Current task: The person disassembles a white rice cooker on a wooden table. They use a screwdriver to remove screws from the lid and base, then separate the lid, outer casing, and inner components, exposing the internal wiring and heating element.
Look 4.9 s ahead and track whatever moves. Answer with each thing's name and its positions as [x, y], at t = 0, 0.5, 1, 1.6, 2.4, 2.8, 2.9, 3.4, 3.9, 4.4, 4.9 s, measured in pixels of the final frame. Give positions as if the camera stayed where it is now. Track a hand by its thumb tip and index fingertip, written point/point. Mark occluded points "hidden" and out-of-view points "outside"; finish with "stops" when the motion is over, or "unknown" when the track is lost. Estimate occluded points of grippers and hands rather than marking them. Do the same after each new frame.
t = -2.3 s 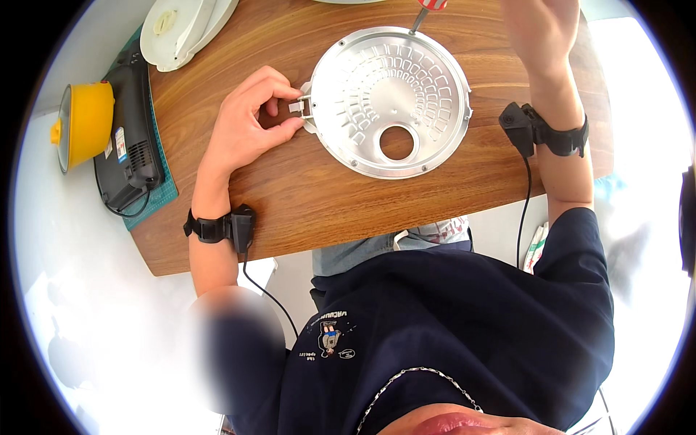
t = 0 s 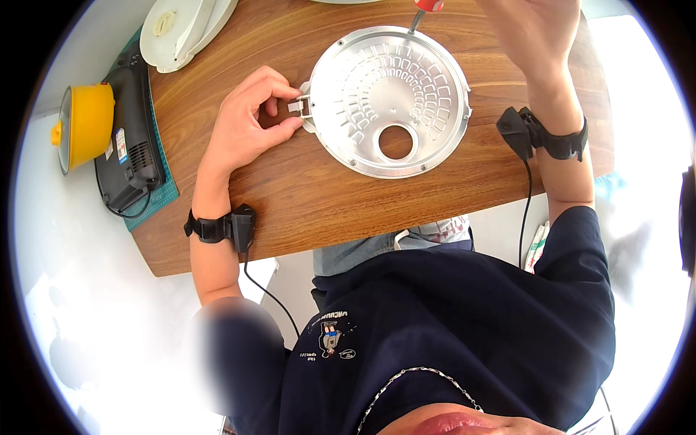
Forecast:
round metal inner lid: hidden hidden hidden [389, 101] [386, 102] [384, 102] [383, 104] [383, 104] [382, 106] [323, 110] [333, 108]
stars-and-stripes screwdriver: [428, 4] [433, 3] [430, 5] [431, 3] outside outside outside [556, 8] [581, 23] [463, 26] [420, 8]
small silver screw: [411, 32] [412, 31] [412, 32] [413, 33] [500, 53] [458, 33] [498, 37] hidden hidden hidden hidden

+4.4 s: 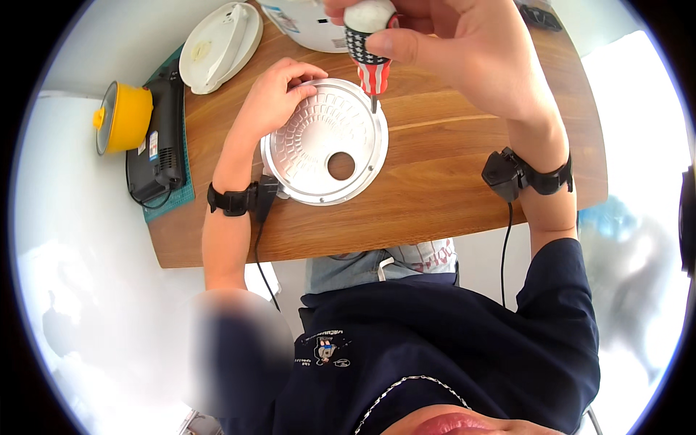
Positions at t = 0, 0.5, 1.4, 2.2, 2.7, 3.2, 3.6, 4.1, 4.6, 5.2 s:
stars-and-stripes screwdriver: [372, 65] [357, 56] [350, 64] [343, 81] [343, 75] [334, 75] [343, 70] [340, 79] stops
small silver screw: [436, 124] [436, 124] [369, 104] [369, 103] [368, 105] [367, 104] [369, 103] [367, 104] [344, 105] [365, 106]
left hand: [311, 89]/[320, 76] [366, 109]/[373, 95] [370, 109]/[371, 100] [370, 107]/[371, 98] [370, 106]/[366, 98] [370, 107]/[368, 99] stops
right hand: [382, 40]/outside [369, 31]/outside [342, 50]/outside [353, 47]/outside [353, 45]/[313, 14] [336, 54]/[308, 12] [352, 49]/[307, 6] [335, 61]/[295, 14] [345, 61]/[315, 14] [313, 60]/[291, 14]

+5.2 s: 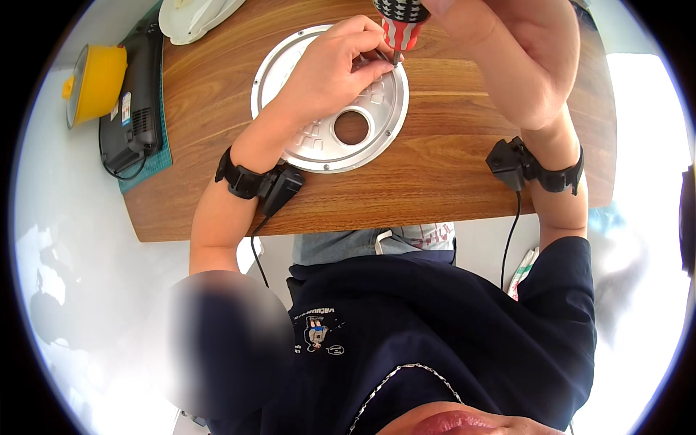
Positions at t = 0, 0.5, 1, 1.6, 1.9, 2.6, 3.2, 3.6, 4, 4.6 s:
round metal inner lid: [329, 98] [335, 95] [331, 98] [330, 98] [333, 97] [331, 102] [331, 102] [332, 99] [338, 87] [333, 79]
stars-and-stripes screwdriver: [401, 24] [412, 32] [409, 24] [425, 18] [486, 6] [415, 24] outside [556, 26] [498, 56] [457, 35]
small silver screw: [395, 66] [403, 64] [395, 66] [396, 67] [398, 52] [382, 38] [474, 4] [473, 5] [473, 5] hidden
left hand: [388, 69]/[387, 57] [393, 68]/[393, 57] [389, 70]/[391, 58] [393, 67]/[392, 61] [391, 57]/[391, 50] [375, 35]/[385, 36] [384, 39]/[395, 45] [373, 139]/[394, 89] [391, 122]/[413, 72] [402, 79]/[409, 62]
right hand: outside outside outside outside outside [411, 27]/[411, 23] [490, 3]/[481, 0] unknown

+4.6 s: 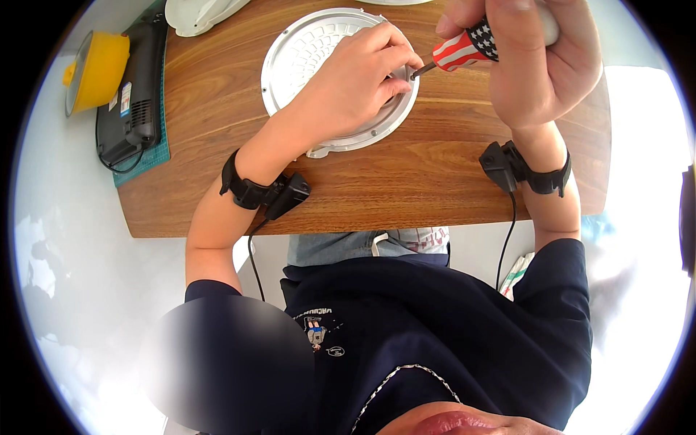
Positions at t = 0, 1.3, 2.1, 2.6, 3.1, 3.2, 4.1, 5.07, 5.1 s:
stars-and-stripes screwdriver: [473, 46] [444, 44] [433, 61] [433, 43] [429, 60] [428, 46] [430, 61] [499, 46] [499, 47]
left hand: [407, 84]/[415, 68] [411, 76]/[412, 67] [406, 79]/[406, 70] [411, 71]/[413, 60] [416, 75]/[412, 65] [403, 78]/[396, 65] [410, 74]/[409, 63] [415, 78]/[412, 70] [415, 78]/[411, 69]
right hand: outside [474, 15]/outside [429, 26]/outside [442, 15]/outside [408, 30]/outside [395, 31]/outside [441, 25]/outside outside outside

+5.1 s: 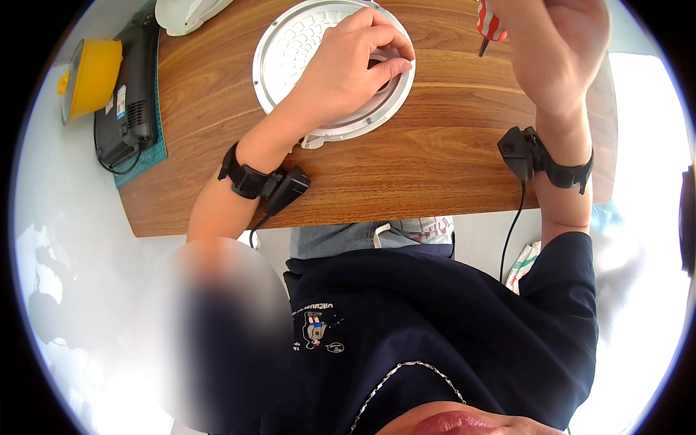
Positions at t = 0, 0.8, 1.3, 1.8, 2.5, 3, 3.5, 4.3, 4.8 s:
stars-and-stripes screwdriver: [492, 21] [483, 47] [476, 51] [478, 74] [473, 80] [422, 9] [408, 16] hidden hidden
small silver screw: [411, 62] [416, 61] [416, 61] hidden hidden [375, 14] [371, 6] [481, 1] [481, 3]
left hand: [409, 62]/[405, 54] [416, 65]/[406, 59] [416, 65]/[410, 62] [419, 61]/[407, 57] [422, 54]/[400, 48] outside/[380, 9] outside/[373, 6] [383, 9]/[394, 21] [391, 14]/[400, 25]
right hand: outside outside outside outside outside [397, 19]/[397, 6] [393, 16]/[400, 10] outside outside

